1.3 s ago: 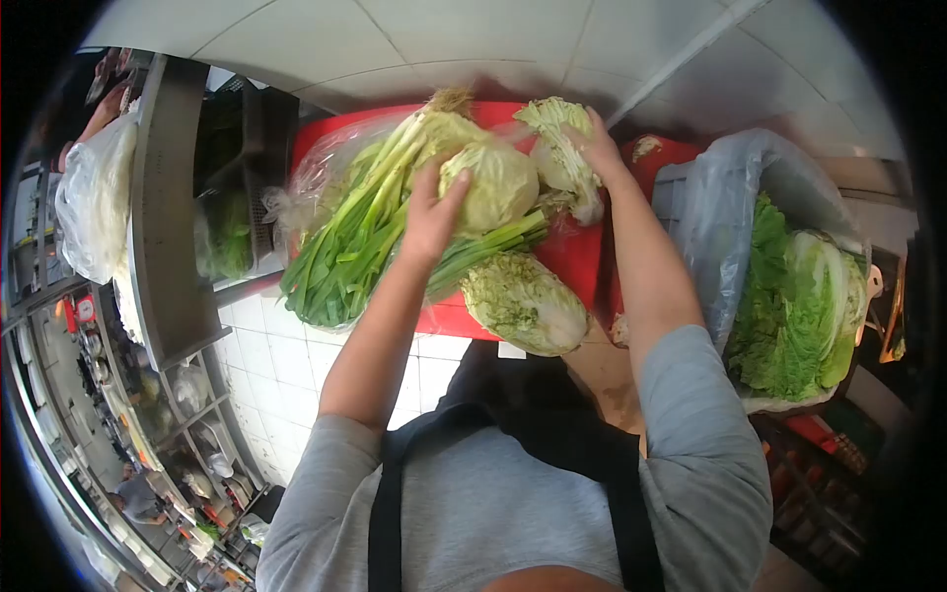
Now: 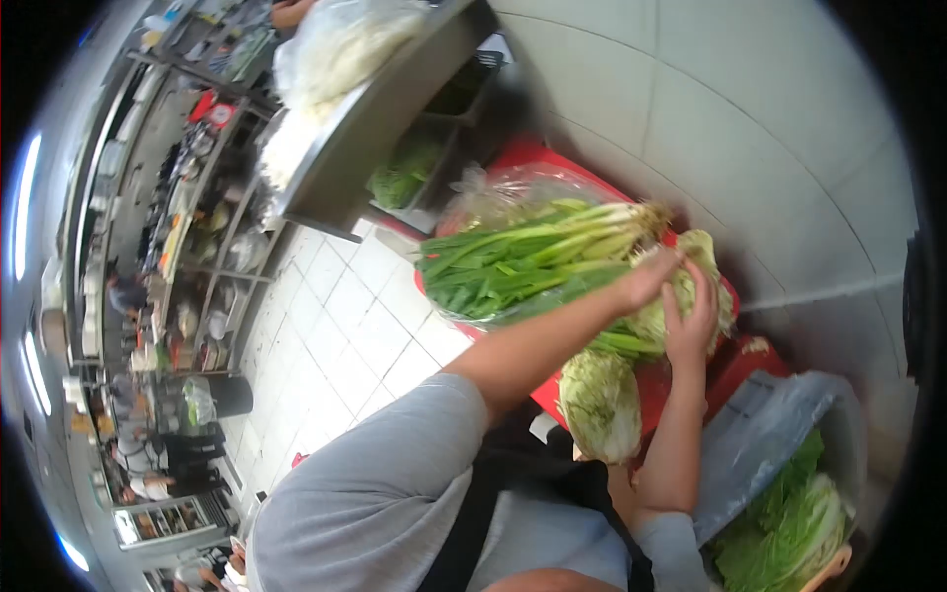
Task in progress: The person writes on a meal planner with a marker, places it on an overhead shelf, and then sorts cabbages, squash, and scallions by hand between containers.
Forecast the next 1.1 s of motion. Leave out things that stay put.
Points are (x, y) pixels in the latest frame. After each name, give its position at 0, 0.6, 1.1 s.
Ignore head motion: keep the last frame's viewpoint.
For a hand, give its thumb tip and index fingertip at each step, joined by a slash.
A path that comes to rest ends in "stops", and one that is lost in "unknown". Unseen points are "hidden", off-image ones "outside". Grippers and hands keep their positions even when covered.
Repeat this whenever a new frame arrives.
round pale green cabbage: (669, 300) (701, 255) (697, 250)
left hand: (679, 259)/(691, 252) (635, 226)/(649, 206) (653, 221)/(660, 197)
right hand: (669, 285)/(688, 262) (710, 258)/(715, 241) (695, 253)/(709, 238)

